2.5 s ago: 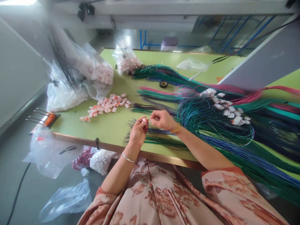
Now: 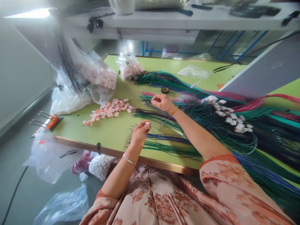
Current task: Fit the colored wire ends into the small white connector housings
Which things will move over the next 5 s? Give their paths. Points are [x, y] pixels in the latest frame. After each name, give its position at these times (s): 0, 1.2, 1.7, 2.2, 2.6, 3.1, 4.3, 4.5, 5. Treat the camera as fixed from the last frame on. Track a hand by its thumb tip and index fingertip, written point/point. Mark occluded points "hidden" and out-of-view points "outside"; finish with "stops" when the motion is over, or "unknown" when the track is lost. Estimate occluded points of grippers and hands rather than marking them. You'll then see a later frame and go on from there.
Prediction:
small white connector housing: [148, 124] [153, 118] [153, 118] [151, 115] stops
thin teal wire: [152, 102] [156, 119] [156, 119] hidden hidden hidden hidden hidden hidden
thin teal wire: hidden hidden hidden hidden [153, 99] [155, 96] [154, 115] stops
left hand: [150, 124]/[148, 122] [155, 118]/[152, 116] [156, 118]/[153, 116] [153, 117]/[151, 114] [154, 117]/[151, 115] [154, 118]/[151, 116] [152, 116]/[149, 114] stops
right hand: [152, 103]/[152, 104] [157, 119]/[158, 120] [156, 119]/[156, 121] [157, 105]/[156, 107] [153, 100]/[153, 100] [155, 96]/[156, 97] [155, 115]/[156, 116] stops

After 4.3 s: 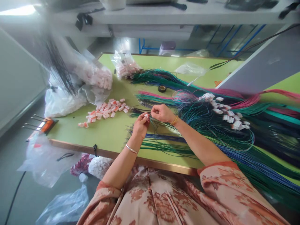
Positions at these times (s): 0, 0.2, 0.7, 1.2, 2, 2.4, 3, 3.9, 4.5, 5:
thin pink wire: hidden hidden hidden hidden [156, 94] [155, 94] [143, 89] [152, 113] [152, 115] [152, 116]
right hand: [152, 115]/[153, 116] [153, 116]/[154, 116] [152, 116]/[153, 116] [152, 117]/[152, 118] [157, 93]/[156, 93] [156, 95]/[156, 95] [144, 90]/[144, 91] [153, 115]/[154, 116] [153, 116]/[154, 117] [154, 117]/[154, 118]

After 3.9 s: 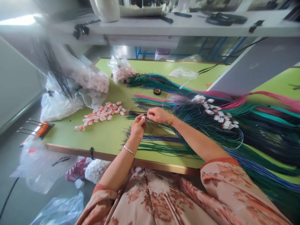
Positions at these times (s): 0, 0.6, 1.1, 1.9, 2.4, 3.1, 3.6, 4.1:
small white connector housing: [143, 118] [145, 119] [146, 119] [177, 106] [198, 97] [195, 101] stops
left hand: [145, 117]/[143, 116] [147, 119]/[145, 117] [148, 119]/[146, 118] [146, 116]/[145, 112] [147, 117]/[146, 113] [117, 115]/[118, 111] [99, 125]/[102, 121] [100, 124]/[103, 120]

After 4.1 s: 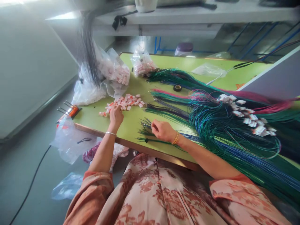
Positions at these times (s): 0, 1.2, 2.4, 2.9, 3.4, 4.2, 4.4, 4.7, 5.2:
small white and orange connector housing: [116, 107] [147, 121] [149, 124] [144, 129] [145, 128] [152, 123] [152, 123] [154, 125] [152, 127]
left hand: [120, 112]/[122, 109] [148, 122]/[148, 118] [151, 123]/[148, 122] [146, 128]/[144, 126] [147, 128]/[145, 125] [152, 123]/[151, 120] [153, 123]/[151, 120] [156, 124]/[153, 123] [156, 126]/[152, 125]
right hand: [152, 128]/[152, 128] [153, 126]/[153, 128] [151, 129]/[152, 132] [155, 125]/[155, 125] [156, 122]/[155, 123] [157, 126]/[159, 128] [157, 126]/[159, 128] [156, 128]/[159, 130] [155, 130]/[156, 132]

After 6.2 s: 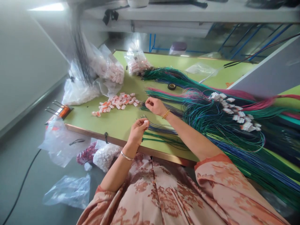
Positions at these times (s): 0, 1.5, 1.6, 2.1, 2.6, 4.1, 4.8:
small white and orange connector housing: [146, 122] [150, 119] [151, 119] [150, 120] [147, 120] [149, 112] [150, 112]
thin black wire: [146, 104] [155, 120] [154, 120] [153, 122] hidden hidden hidden
thin green wire: hidden hidden hidden hidden [154, 100] [154, 110] [155, 111]
left hand: [149, 122]/[147, 120] [152, 119]/[150, 117] [153, 119]/[150, 118] [152, 120]/[149, 119] [148, 119]/[147, 117] [150, 112]/[149, 110] [151, 112]/[149, 110]
right hand: [147, 105]/[147, 106] [154, 122]/[156, 125] [153, 122]/[155, 125] [153, 125]/[154, 127] [155, 103]/[155, 104] [156, 112]/[155, 112] [156, 115]/[156, 115]

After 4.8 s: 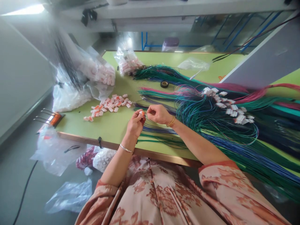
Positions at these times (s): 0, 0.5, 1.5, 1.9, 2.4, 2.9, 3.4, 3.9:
right hand: [148, 116]/[149, 116] [147, 115]/[147, 116] [148, 114]/[149, 116] [153, 97]/[152, 98] [154, 95]/[153, 95] [148, 101]/[145, 101] [152, 102]/[152, 104] [149, 101]/[149, 101]

